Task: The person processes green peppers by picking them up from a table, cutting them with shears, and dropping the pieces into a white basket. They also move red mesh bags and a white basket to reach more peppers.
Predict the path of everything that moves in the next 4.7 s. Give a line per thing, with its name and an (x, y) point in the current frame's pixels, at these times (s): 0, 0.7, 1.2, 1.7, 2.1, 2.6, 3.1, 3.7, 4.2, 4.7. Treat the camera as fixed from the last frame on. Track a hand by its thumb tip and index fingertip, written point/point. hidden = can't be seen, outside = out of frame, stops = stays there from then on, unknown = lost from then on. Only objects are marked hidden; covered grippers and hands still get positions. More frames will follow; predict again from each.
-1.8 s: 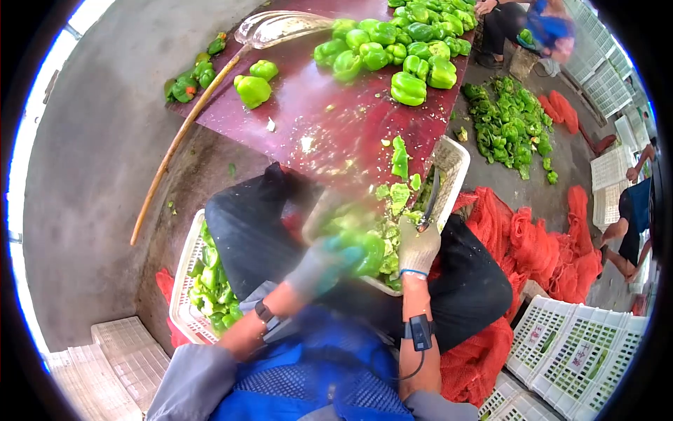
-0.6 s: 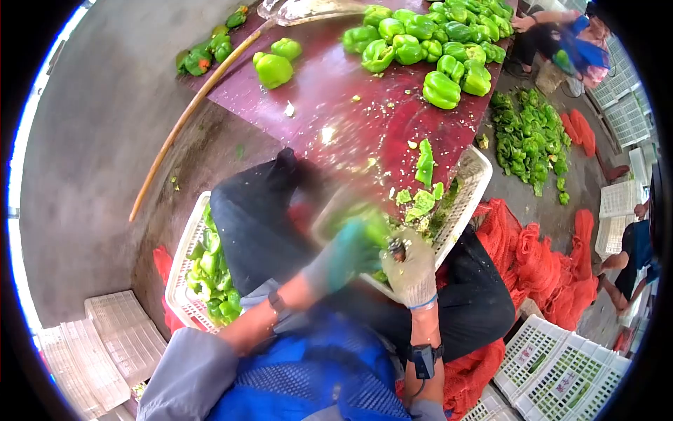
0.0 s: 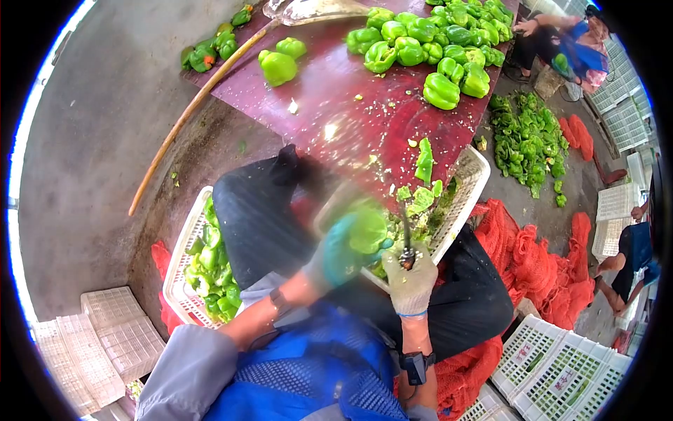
curved knife: (406, 234) (475, 216) (479, 203) (472, 208) (462, 201) (480, 188) (435, 153) (431, 204) (436, 230) (433, 230)
green bell pepper: (362, 40) (362, 40) (362, 40) (362, 40) (373, 54) (375, 120) (341, 177) (381, 226) (374, 230) (332, 222)
green pepper strip: (424, 161) (424, 161) (452, 213) hidden hidden hidden hidden hidden hidden hidden
left hand: (373, 246)/(376, 218) (334, 134)/(325, 121) (423, 226)/(431, 205) (377, 37)/(373, 19) (380, 53)/(375, 38) (382, 126)/(379, 100) (356, 177)/(363, 159) (382, 214)/(385, 196) (378, 244)/(397, 223) (356, 215)/(368, 191)
right hand: (393, 248)/(402, 250) (454, 231)/(458, 231) (462, 203)/(466, 205) (456, 207)/(459, 209) (452, 199)/(451, 202) (465, 190)/(465, 194) (414, 175)/(423, 168) (415, 206)/(429, 205) (422, 265)/(418, 258) (441, 281)/(437, 276)

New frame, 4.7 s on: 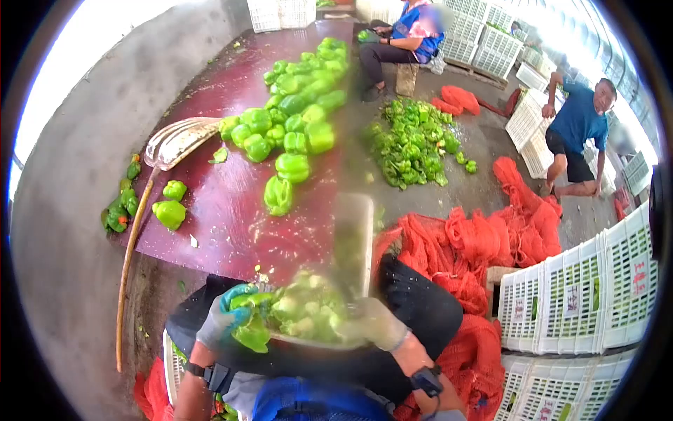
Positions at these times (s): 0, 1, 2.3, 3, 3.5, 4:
curved knife: (319, 288) (320, 288) (322, 271) (323, 270) (299, 275) hidden
green bell pepper: (253, 319) (276, 283) (237, 232) (218, 221) (256, 259) (261, 268)
left hand: (251, 309)/(255, 286) (276, 290)/(265, 267) (232, 244)/(216, 219) (222, 226)/(209, 209) (245, 276)/(259, 257) (261, 284)/(266, 268)
right hand: (337, 325)/(338, 321) (305, 314)/(310, 311) (313, 293)/(318, 290) (313, 292)/(318, 291) (289, 300)/(297, 297) (288, 342)/(285, 331)

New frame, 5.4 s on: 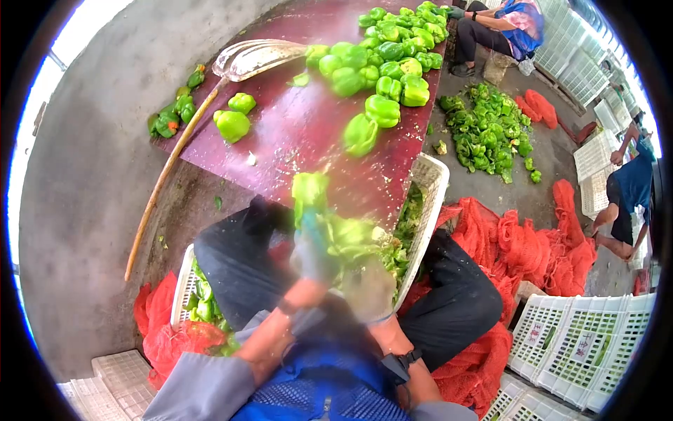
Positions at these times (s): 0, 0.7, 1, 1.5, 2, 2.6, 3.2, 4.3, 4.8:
curved knife: hidden hidden hidden hidden (390, 218) (388, 138) (374, 129) hidden (342, 169)
green bell pepper: (316, 205) (325, 215) (336, 222) (346, 246) (265, 220) hidden hidden hidden hidden
split green bell pepper: (360, 135) (360, 135) (360, 135) (360, 135) (360, 135) (360, 135) (356, 138) (310, 223) (313, 206)
left hand: (310, 213)/(315, 208) (316, 218)/(318, 208) (328, 221)/(333, 210) (335, 228)/(346, 220) (251, 203)/(266, 196) (186, 228)/(181, 212) (353, 138)/(339, 120) (292, 216)/(306, 208) (288, 208)/(294, 199)
right hand: (351, 264)/(357, 258) (375, 256)/(380, 247) (368, 241)/(373, 235) (388, 232)/(391, 228) (381, 242)/(390, 243) (373, 158)/(389, 162) (367, 145)/(374, 146) (315, 237)/(312, 224) (327, 193)/(332, 195)

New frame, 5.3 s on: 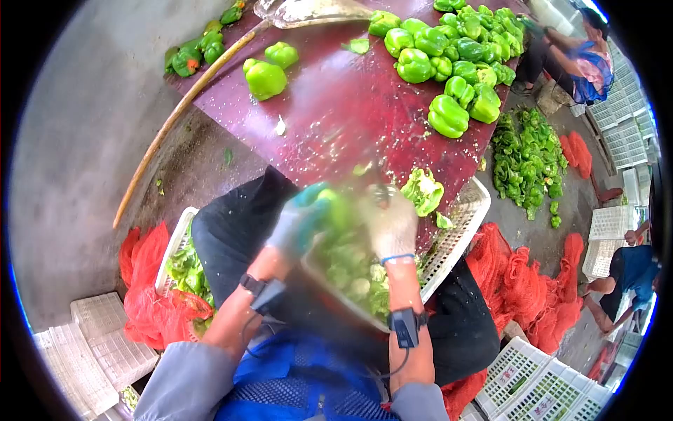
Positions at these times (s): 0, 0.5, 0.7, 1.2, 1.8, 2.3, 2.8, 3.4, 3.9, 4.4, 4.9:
curved knife: (381, 189) (436, 172) (447, 180) (407, 237) (412, 248) (432, 244) (429, 216) (422, 180) (418, 193) (432, 218) (458, 255)
split green bell pepper: (334, 210) (325, 215) (238, 236) hidden hidden hidden hidden hidden hidden hidden hidden
green pepper half with core: (423, 192) (411, 191) (417, 203) (367, 249) (356, 271) (345, 265) (344, 266) (390, 208) (380, 230) (347, 235) (317, 143)
left hand: (322, 198)/(326, 183) (304, 206)/(309, 176) (210, 231)/(213, 193) (258, 311)/(245, 256) (352, 285)/(354, 251) (348, 285)/(353, 260) (330, 266)/(347, 253) (320, 240)/(338, 226) (360, 252)/(357, 218) (341, 243)/(353, 238) (296, 158)/(296, 143)
right hand: (365, 192)/(372, 198) (421, 192)/(437, 188) (424, 203)/(437, 210) (382, 253)/(395, 255) (373, 274)/(370, 265) (405, 256)/(413, 260) (357, 305)/(352, 288) (402, 208)/(408, 206) (396, 222)/(398, 216) (408, 243)/(407, 242) (432, 268)/(437, 265)

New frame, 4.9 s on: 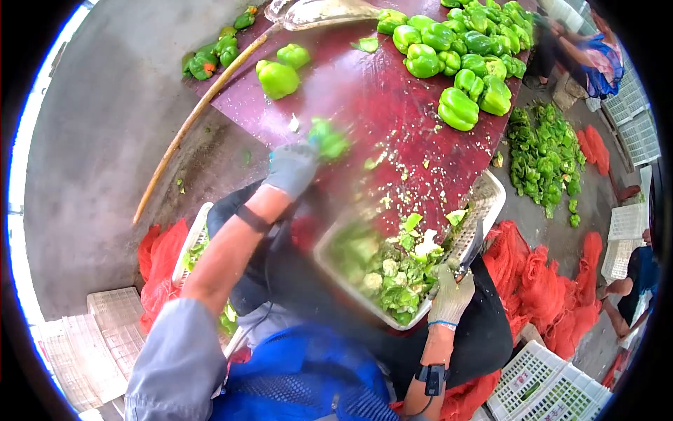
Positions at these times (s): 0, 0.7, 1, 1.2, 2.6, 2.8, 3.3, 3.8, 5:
curved knife: (471, 249) (412, 257) (419, 288) (424, 290) (526, 254) (590, 300) (535, 348) (463, 251) (369, 210)
green pepper half with core: (329, 139) (367, 219) (383, 244) (388, 258) hidden hidden hidden hidden hidden
red mesh bag: hidden hidden hidden hidden hidden hidden (548, 319) (548, 319) (498, 271)
left hand: (309, 153)/(309, 139) (350, 233)/(349, 238) (367, 265)/(373, 260) (366, 299)/(375, 278) (179, 242)/(173, 226) (206, 231)/(205, 211) (430, 345)/(457, 314) (452, 319)/(461, 294) (384, 258)/(377, 239)
right hand: (445, 263)/(450, 259) (408, 267)/(417, 263) (413, 277)/(419, 274) (422, 281)/(428, 277) (496, 267)/(503, 262) (559, 302)/(566, 298) (511, 351)/(518, 333) (549, 289)/(547, 286) (497, 272)/(511, 277)

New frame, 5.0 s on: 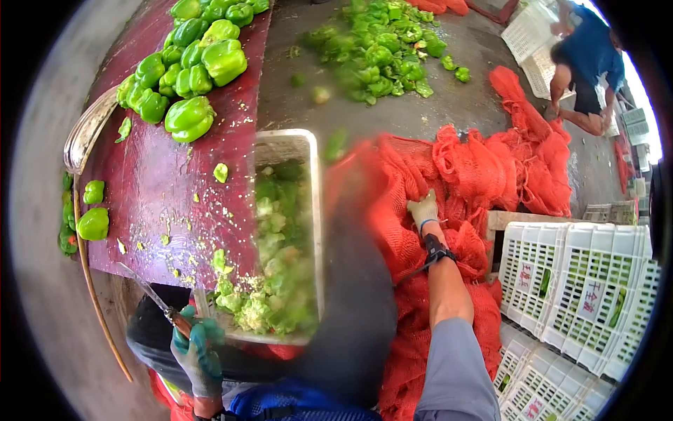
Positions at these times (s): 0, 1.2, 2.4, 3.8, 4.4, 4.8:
curved knife: (156, 298) (154, 348) (233, 248) (305, 224) hidden hidden
red mesh bag: (412, 189) (608, 98) (126, 272) (231, 312) (260, 292) (323, 289)
left hand: (196, 323)/(191, 306) (189, 378)/(185, 354) (148, 294)/(110, 272) (194, 276)/(190, 252) (266, 275)/(260, 242) (260, 358)/(232, 303)

